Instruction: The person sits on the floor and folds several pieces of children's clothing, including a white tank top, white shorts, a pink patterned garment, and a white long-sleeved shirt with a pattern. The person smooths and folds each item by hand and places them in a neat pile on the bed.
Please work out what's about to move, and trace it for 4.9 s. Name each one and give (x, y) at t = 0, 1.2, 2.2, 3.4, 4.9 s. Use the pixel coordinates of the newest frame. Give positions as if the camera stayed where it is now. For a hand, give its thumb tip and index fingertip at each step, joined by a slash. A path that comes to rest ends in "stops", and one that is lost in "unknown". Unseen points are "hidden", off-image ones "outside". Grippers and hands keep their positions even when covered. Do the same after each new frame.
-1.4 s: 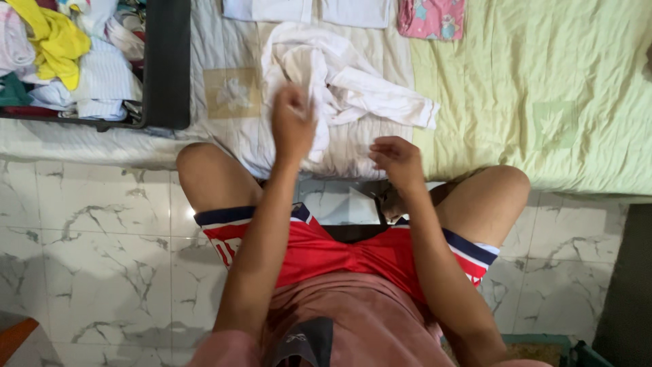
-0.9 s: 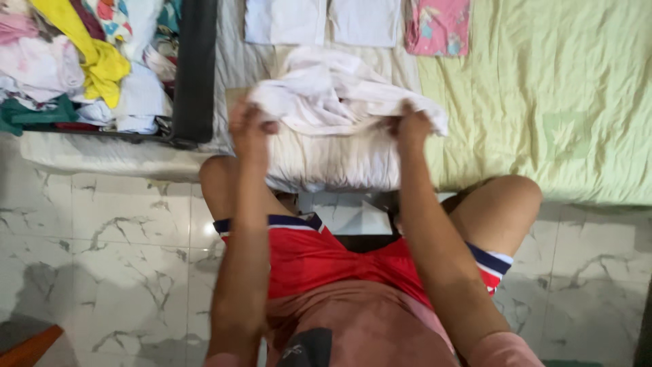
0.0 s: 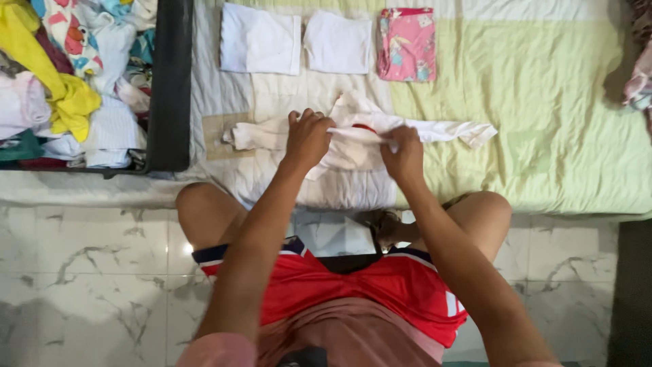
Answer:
white long-sleeved shirt with orange collar: (354, 136) (372, 143) (374, 121) (324, 109) (338, 125)
left hand: (331, 132)/(333, 118) (350, 127)/(353, 109) (290, 100)/(298, 76) (279, 129)/(276, 120) (227, 119)/(214, 120)
right hand: (383, 145)/(385, 134) (392, 151)/(400, 128) (450, 108)/(458, 99) (379, 168)/(382, 158) (407, 104)/(419, 93)

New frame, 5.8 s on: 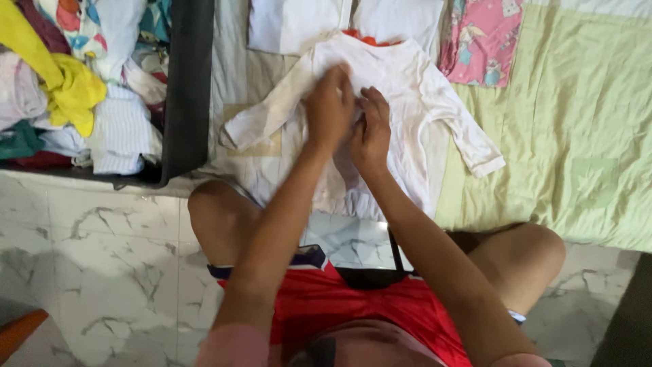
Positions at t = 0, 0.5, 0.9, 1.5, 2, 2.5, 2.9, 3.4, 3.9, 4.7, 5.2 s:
white long-sleeved shirt with orange collar: (375, 114) (366, 116) (368, 121) (371, 97) (370, 136) (357, 141) (368, 125) (369, 129) (370, 131) (366, 128) (368, 125)
left hand: (345, 78)/(344, 66) (362, 106)/(362, 89) (353, 115)/(351, 68) (347, 167)/(341, 134) (269, 144)/(245, 129) (257, 115)/(235, 103) (306, 135)/(304, 128) (356, 153)/(350, 138) (352, 144)/(351, 134) (345, 141)/(347, 134) (331, 137)/(335, 126)
right hand: (366, 122)/(360, 99) (373, 97)/(368, 84) (384, 89)/(396, 57) (375, 148)/(379, 122) (397, 208)/(401, 193) (385, 212)/(383, 206) (398, 183)/(397, 177) (369, 144)/(367, 151) (369, 134)/(375, 122) (366, 136)/(370, 122) (372, 138)/(368, 139)

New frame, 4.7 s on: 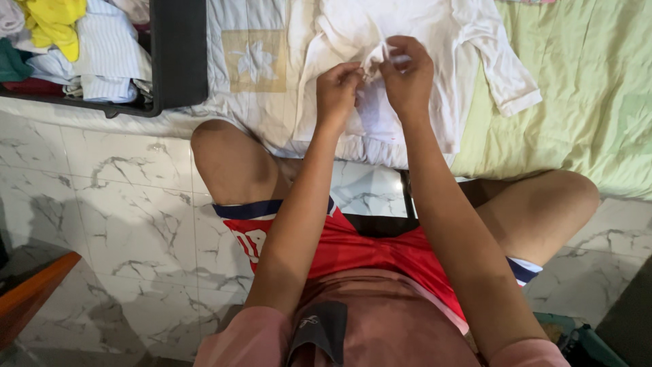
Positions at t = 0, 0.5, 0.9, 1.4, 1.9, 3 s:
left hand: (359, 70)/(361, 64) (344, 66)/(348, 54) (352, 71)/(355, 59) (352, 64)/(357, 67) (364, 81)/(361, 73) (363, 75)/(352, 90)
right hand: (382, 60)/(387, 43) (389, 65)/(384, 67) (402, 57)/(405, 48) (376, 73)/(376, 71) (393, 64)/(386, 70) (386, 92)/(397, 87)

